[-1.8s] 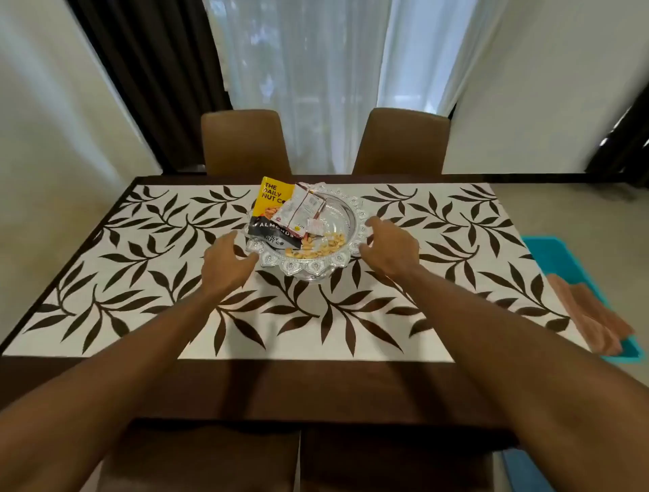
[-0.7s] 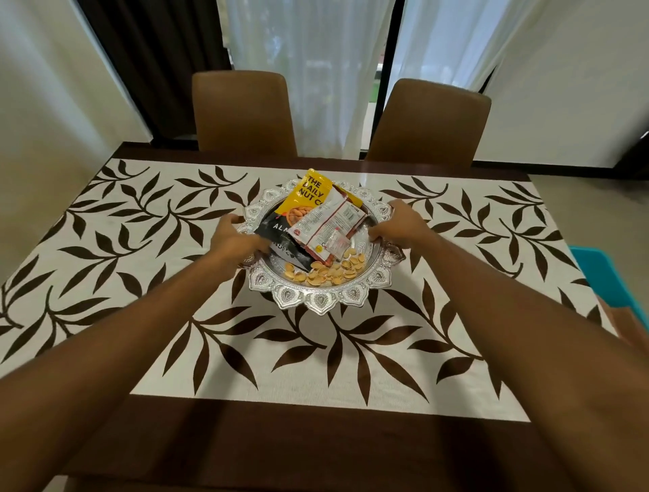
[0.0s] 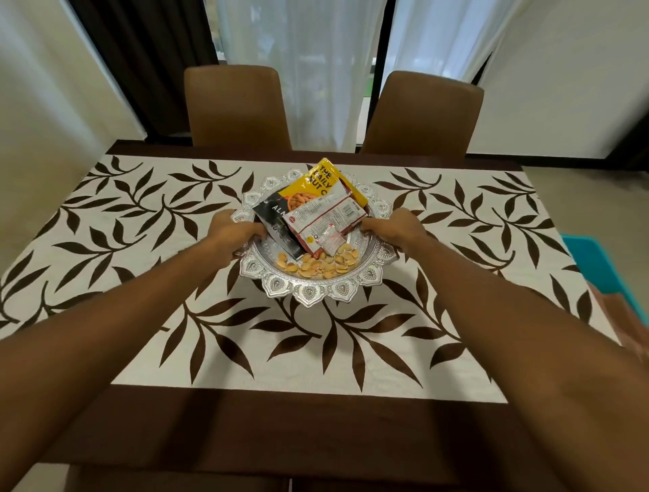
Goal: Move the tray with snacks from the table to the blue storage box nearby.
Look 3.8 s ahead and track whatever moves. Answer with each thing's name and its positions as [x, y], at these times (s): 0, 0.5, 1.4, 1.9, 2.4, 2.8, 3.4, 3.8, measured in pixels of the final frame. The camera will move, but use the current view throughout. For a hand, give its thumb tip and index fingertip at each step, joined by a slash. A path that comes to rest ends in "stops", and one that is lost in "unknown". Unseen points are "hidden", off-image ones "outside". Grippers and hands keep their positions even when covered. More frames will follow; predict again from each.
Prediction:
silver tray with snacks: [313, 235] [392, 269] outside outside outside outside outside outside
left hand: [266, 239]/[258, 227] [330, 267]/[321, 246] outside outside outside outside outside outside
right hand: [359, 221]/[378, 230] [459, 259]/[473, 272] outside outside outside outside outside outside

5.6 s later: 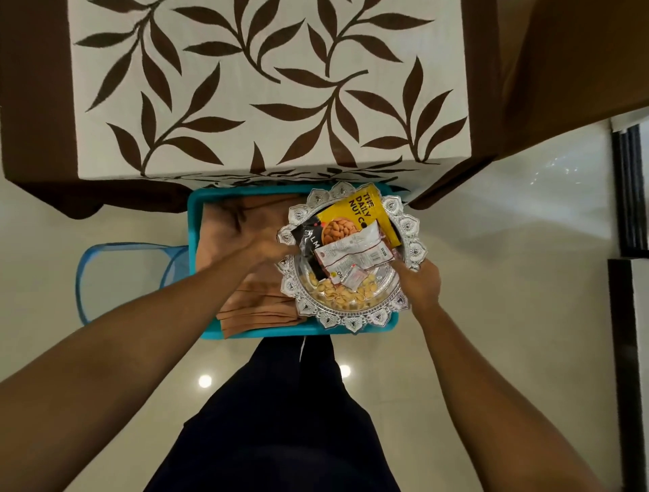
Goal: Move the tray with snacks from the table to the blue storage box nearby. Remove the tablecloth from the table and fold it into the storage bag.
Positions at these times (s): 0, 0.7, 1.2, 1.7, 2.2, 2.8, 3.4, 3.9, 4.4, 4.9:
silver tray with snacks: [351, 257] [340, 255] [332, 263] stops
brown and white leaf-patterned tablecloth: [269, 91] [269, 91] [269, 91] outside outside outside outside outside outside outside
left hand: [303, 248]/[293, 234] [292, 257]/[283, 232] [207, 230]/[205, 210] [107, 143]/[89, 103] [93, 157]/[89, 101] [80, 161]/[93, 108] outside/[3, 51] outside outside outside
right hand: [391, 259]/[399, 259] [382, 249]/[397, 252] [361, 236]/[364, 229] [153, 169]/[187, 144] [88, 137]/[139, 103] [85, 107]/[139, 83] [66, 57]/[130, 42] [93, 23]/[147, 11] outside outside/[114, 21]

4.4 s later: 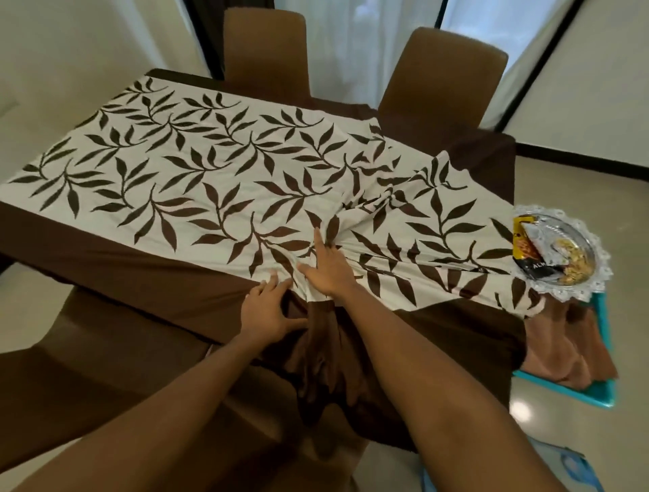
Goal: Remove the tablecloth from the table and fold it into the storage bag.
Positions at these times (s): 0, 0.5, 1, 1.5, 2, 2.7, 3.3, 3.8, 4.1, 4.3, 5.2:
brown and white leaf-patterned tablecloth: [264, 188] [238, 194] [208, 192] [223, 186] [194, 174] [160, 163] [148, 161] [175, 170] [169, 162] [172, 167] [163, 183]
left hand: [311, 319]/[288, 275] [286, 323]/[287, 280] [207, 278]/[202, 252] [199, 269]/[188, 252] [169, 275]/[182, 263] [61, 211]/[63, 213] [154, 248]/[158, 254] [84, 228]/[79, 221] [145, 233]/[152, 229] [167, 246]/[172, 226] [85, 240]/[103, 233]
right hand: [296, 263]/[317, 227] [350, 292]/[395, 289] [276, 264]/[317, 251] [226, 225]/[281, 210] [157, 232]/[210, 203] [166, 228]/[198, 199] [152, 201]/[202, 198] [181, 235]/[193, 206] [177, 232]/[193, 207] [174, 227]/[195, 209] [202, 233]/[211, 208]

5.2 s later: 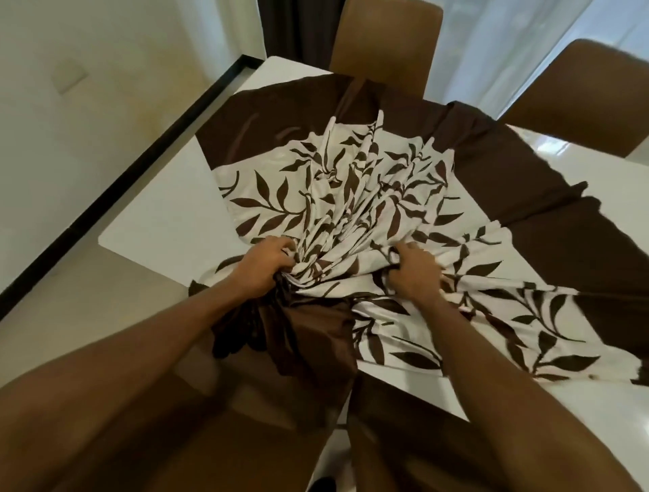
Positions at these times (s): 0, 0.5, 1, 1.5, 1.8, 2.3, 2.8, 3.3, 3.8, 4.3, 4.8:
brown and white leaf-patterned tablecloth: [390, 228] [409, 207] [378, 212] [343, 202] [345, 216] [362, 229] [344, 241] [349, 240] [349, 239] [355, 246] [367, 269]
left hand: [269, 276]/[288, 270] [347, 144]/[347, 141] [297, 285]/[309, 261] [310, 281]/[311, 251] [265, 226]/[262, 213] [335, 260]/[313, 213] [342, 298]/[365, 277] [332, 256]/[322, 233] [310, 183]/[278, 155] [347, 188]/[363, 179] [352, 331]/[353, 286]
right hand: [392, 275]/[394, 245] [374, 249]/[374, 238] [392, 254]/[400, 229] [349, 201]/[343, 171] [333, 287]/[320, 267] [426, 268]/[468, 265] [365, 224]/[375, 183] [351, 260]/[366, 230] [346, 252]/[371, 230] [348, 242]/[376, 219] [427, 211]/[445, 219]

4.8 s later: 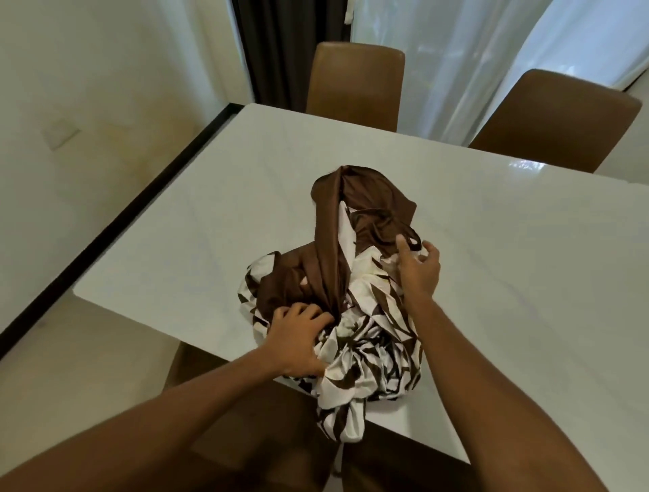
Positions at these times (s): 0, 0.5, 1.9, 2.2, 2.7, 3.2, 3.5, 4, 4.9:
brown and white leaf-patterned tablecloth: [345, 299] [336, 284] [348, 322] [347, 328] [354, 350] [363, 372] [414, 401] outside outside
left hand: [332, 366]/[333, 318] [326, 332]/[342, 301] [353, 339]/[361, 320] [342, 295]/[310, 263] [365, 343]/[368, 317] [366, 373]/[371, 329] [424, 399]/[426, 386] outside outside
right hand: [398, 237]/[419, 243] [348, 218]/[344, 194] [381, 336]/[360, 282] [373, 339]/[372, 315] [369, 338]/[359, 282] [371, 363]/[381, 314] [425, 406]/[422, 345] outside outside

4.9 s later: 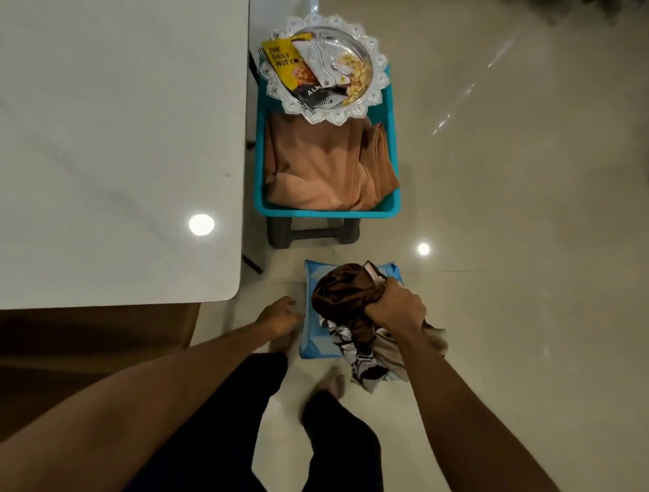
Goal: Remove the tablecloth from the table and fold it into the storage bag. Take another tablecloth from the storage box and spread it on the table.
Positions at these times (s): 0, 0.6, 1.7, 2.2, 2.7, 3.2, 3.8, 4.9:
brown and white leaf-patterned tablecloth: [363, 317] [337, 308] [348, 326] [342, 328] stops
blue mesh storage bag: [340, 309] [353, 316] [356, 338] [355, 331] stops
folded peach tablecloth: [328, 162] [328, 162] [328, 162] [328, 162] [330, 153] [333, 146] [340, 148] outside
left hand: [304, 315]/[294, 302] [307, 310]/[305, 295] [311, 326]/[303, 312] [316, 254]/[314, 232] [291, 208]/[305, 186] [315, 170]/[308, 165] [315, 148]/[313, 149] outside
right hand: [367, 305]/[384, 291] [363, 309]/[363, 290] [400, 330]/[404, 325] [392, 271]/[385, 263] [329, 191]/[327, 184] [332, 205]/[336, 166] [361, 166]/[357, 139] [212, 24]/outside

